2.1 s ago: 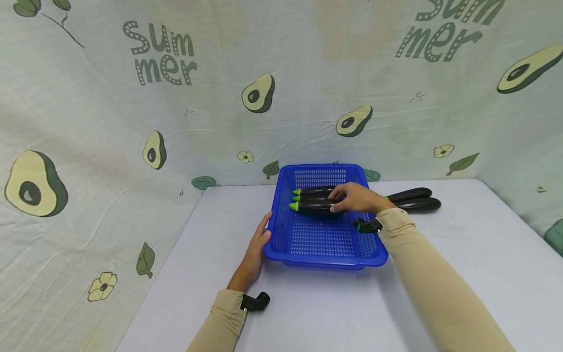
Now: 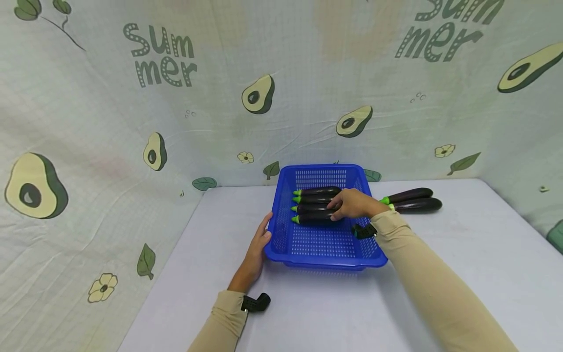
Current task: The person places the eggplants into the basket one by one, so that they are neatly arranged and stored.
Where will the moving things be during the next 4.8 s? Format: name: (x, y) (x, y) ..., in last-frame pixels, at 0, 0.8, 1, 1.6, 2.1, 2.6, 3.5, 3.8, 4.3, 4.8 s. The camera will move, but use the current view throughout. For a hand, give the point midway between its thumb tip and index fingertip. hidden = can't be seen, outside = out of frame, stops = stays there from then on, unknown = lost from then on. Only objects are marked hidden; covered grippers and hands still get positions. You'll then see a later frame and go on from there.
right hand: (333, 216) (334, 217) (334, 217) (347, 188) (398, 189) (424, 197) (436, 203) (433, 203) (429, 203) (428, 202)

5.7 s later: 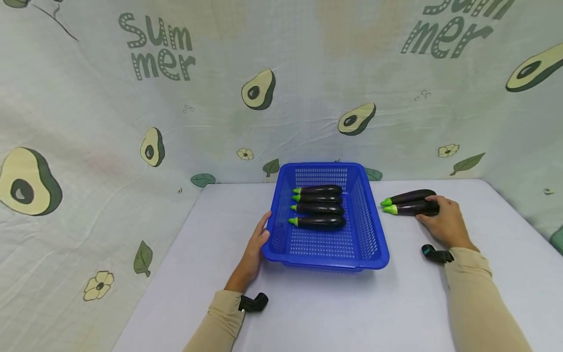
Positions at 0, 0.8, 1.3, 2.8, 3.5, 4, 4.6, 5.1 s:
dark purple eggplant with green stem: (413, 208) (408, 202) (406, 202) (407, 187) (391, 187) (379, 182) (368, 176) (360, 173)
right hand: (430, 208) (436, 206) (424, 200) (425, 194) (408, 191) (394, 188) (384, 181) (376, 179)

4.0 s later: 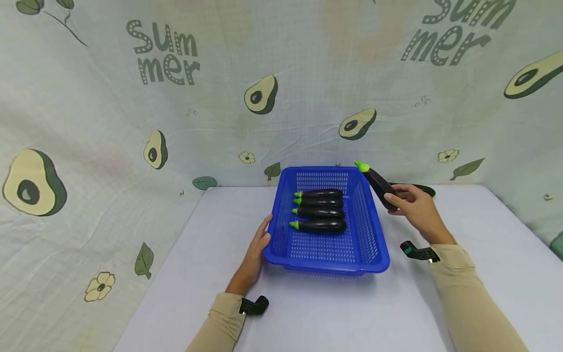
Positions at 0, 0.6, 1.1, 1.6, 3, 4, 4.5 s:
dark purple eggplant with green stem: (380, 186) (369, 180) (361, 177) (352, 176) (327, 195) (320, 208) (319, 215)
right hand: (394, 192) (384, 185) (377, 183) (366, 184) (340, 205) (336, 214) (335, 220)

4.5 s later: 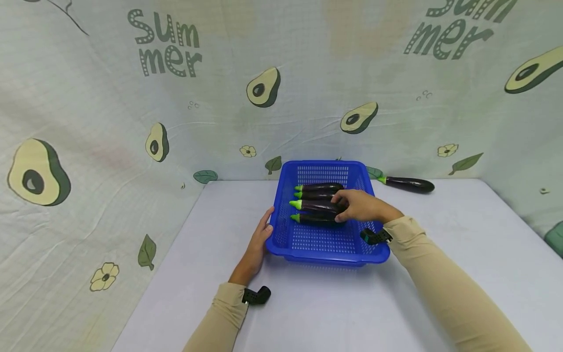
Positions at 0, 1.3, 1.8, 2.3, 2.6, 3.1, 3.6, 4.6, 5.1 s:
dark purple eggplant with green stem: (320, 207) (320, 221) (320, 222) (318, 225) (319, 226) stops
right hand: (336, 213) (337, 223) (336, 224) (335, 226) (335, 226) (335, 225) (357, 190) (425, 177) (430, 180)

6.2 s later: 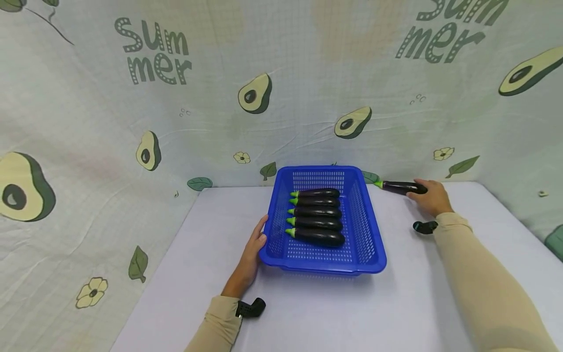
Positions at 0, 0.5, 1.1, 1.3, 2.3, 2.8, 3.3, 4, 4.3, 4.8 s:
dark purple eggplant with green stem: (403, 188) (402, 188) (401, 188) (402, 187) (416, 182) (413, 184) (408, 182) (391, 181) (373, 186) (357, 180)
right hand: (419, 186) (419, 184) (417, 188) (419, 188) (428, 187) (427, 189) (423, 189) (406, 187) (389, 192) (372, 188)

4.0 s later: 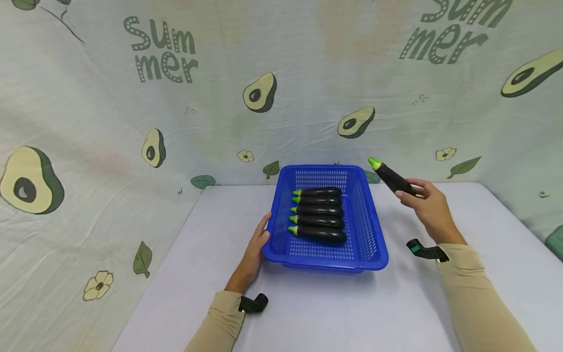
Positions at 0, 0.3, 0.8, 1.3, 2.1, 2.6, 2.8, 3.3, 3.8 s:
dark purple eggplant with green stem: (394, 180) (377, 184) (361, 177) (340, 190) (328, 206) (323, 211) (322, 215) (320, 219) (318, 231)
right hand: (408, 186) (392, 191) (374, 187) (356, 197) (347, 209) (342, 215) (341, 217) (340, 224) (338, 232)

